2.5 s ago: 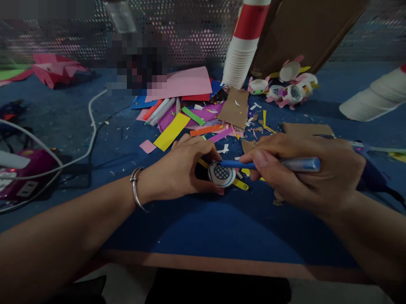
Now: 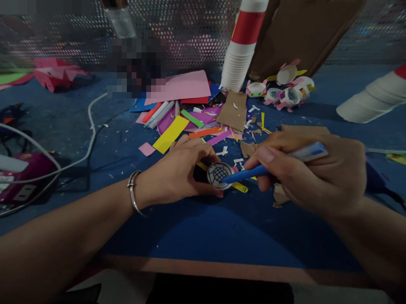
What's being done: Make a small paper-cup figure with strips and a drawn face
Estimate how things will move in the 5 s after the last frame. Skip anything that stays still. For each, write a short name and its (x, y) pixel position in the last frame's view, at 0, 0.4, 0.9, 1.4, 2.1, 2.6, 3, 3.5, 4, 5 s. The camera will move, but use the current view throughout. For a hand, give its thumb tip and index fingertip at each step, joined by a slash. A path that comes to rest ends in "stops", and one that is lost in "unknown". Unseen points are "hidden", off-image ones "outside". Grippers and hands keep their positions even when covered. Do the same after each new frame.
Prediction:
blue marker: (275, 165) (280, 158) (282, 159) (296, 150) (287, 157) (287, 160) (283, 157) (269, 158) (267, 161) (265, 170)
right hand: (254, 149)/(274, 190) (259, 143)/(261, 176) (262, 143)/(259, 172) (272, 135)/(280, 173) (266, 147)/(265, 169) (264, 149)/(260, 171) (262, 145)/(256, 163) (251, 148)/(263, 174) (246, 151)/(252, 175) (243, 159)/(248, 186)

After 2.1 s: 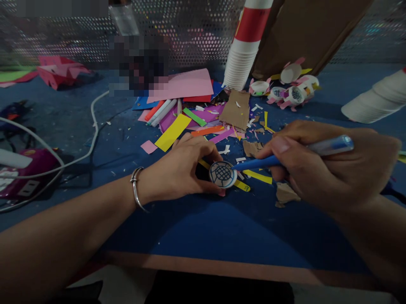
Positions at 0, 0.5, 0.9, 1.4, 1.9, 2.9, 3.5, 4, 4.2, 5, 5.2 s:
blue marker: (293, 155) (293, 159) (288, 156) (274, 156) (271, 160) (269, 170) (270, 175) (280, 177) (283, 176) (293, 173) (294, 170)
right hand: (271, 145)/(270, 168) (269, 147)/(265, 169) (267, 143)/(260, 161) (255, 146)/(268, 173) (250, 149)/(257, 174) (248, 157)/(252, 184) (252, 164)/(260, 187) (257, 163)/(268, 189) (260, 162)/(268, 188) (262, 156)/(266, 184) (266, 154)/(266, 181)

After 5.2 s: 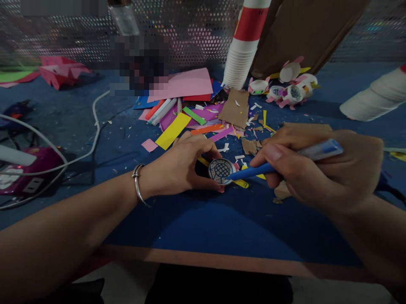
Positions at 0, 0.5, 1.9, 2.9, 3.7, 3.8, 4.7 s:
paper-cup figure with yellow strips and blue grid drawing: (221, 171) (221, 172) (221, 155) (216, 133) (218, 156) (218, 159) (217, 134)
blue marker: (285, 162) (287, 159) (300, 121) (186, 165) stops
left hand: (226, 193)/(218, 165) (224, 193)/(217, 163) (222, 172)/(215, 148) (219, 145)/(212, 116) (223, 161)/(213, 127) (222, 164)/(216, 135) (231, 136)/(210, 123)
right hand: (262, 150)/(262, 174) (266, 145)/(266, 172) (278, 117)/(263, 131) (242, 149)/(245, 157) (243, 149)/(247, 160) (242, 150)/(247, 161) (231, 149)/(236, 162)

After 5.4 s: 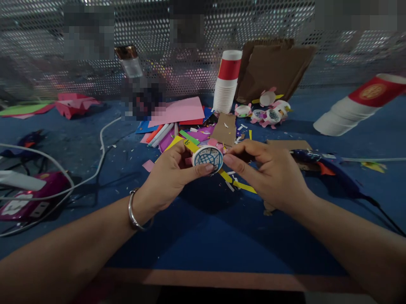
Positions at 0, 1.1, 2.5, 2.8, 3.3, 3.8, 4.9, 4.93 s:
paper-cup figure with yellow strips and blue grid drawing: (208, 160) (204, 157) (266, 100) (267, 103) (268, 107) (269, 111) stops
paper-cup figure with green strips and pink ears: (243, 110) (243, 110) (243, 110) (243, 110) (241, 108) (245, 93) (203, 152) (203, 152)
left hand: (220, 168)/(201, 156) (220, 167)/(207, 157) (205, 154)/(193, 143) (206, 157)/(195, 146) (206, 159)/(195, 147) (206, 156)/(195, 146) (203, 150)/(188, 131) (204, 150)/(189, 131)
right hand: (222, 157)/(224, 163) (214, 163)/(223, 171) (275, 90)/(276, 93) (252, 106)/(252, 106) (248, 109)/(248, 110) (248, 100)/(251, 98) (211, 143)/(218, 142) (212, 142)/(219, 141)

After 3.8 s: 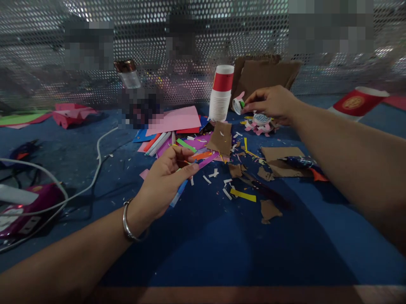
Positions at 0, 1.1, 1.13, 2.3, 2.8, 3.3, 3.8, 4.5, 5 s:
paper-cup figure with green strips and pink ears: (239, 105) (201, 163) (202, 162) hidden (263, 111) stops
left hand: (203, 165)/(192, 155) (201, 159)/(186, 141) (201, 159)/(186, 141) (194, 155)/(186, 143) (195, 160)/(185, 144) (190, 159)/(183, 143) (193, 156)/(191, 155) (189, 162)/(172, 173) (191, 164)/(173, 173)
right hand: (243, 110)/(245, 108) (208, 152)/(215, 151) (209, 151)/(216, 150) unknown

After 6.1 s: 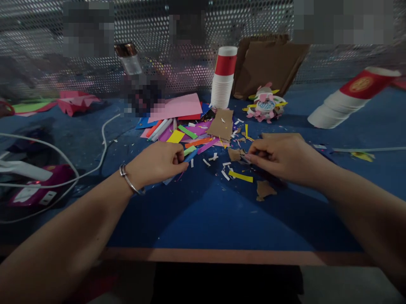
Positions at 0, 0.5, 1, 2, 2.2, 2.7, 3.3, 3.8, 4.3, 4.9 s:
blue marker: (185, 162) (199, 165) (232, 166) (257, 157) (257, 156) (255, 150) hidden hidden hidden hidden
red and white paper cup: (226, 64) (226, 64) (226, 64) (226, 64) (226, 64) (226, 64) (225, 61) (225, 52) (247, 51) (230, 152)
left hand: (187, 165)/(181, 165) (203, 164)/(194, 166) (238, 173)/(219, 165) outside unknown
right hand: (247, 156)/(253, 161) (248, 157)/(256, 163) (228, 175)/(231, 176) (265, 162)/(280, 169) (263, 162)/(279, 169) (259, 153)/(270, 162) (250, 155)/(256, 161) (249, 154)/(253, 160) (257, 143)/(258, 146) (253, 150)/(247, 148)

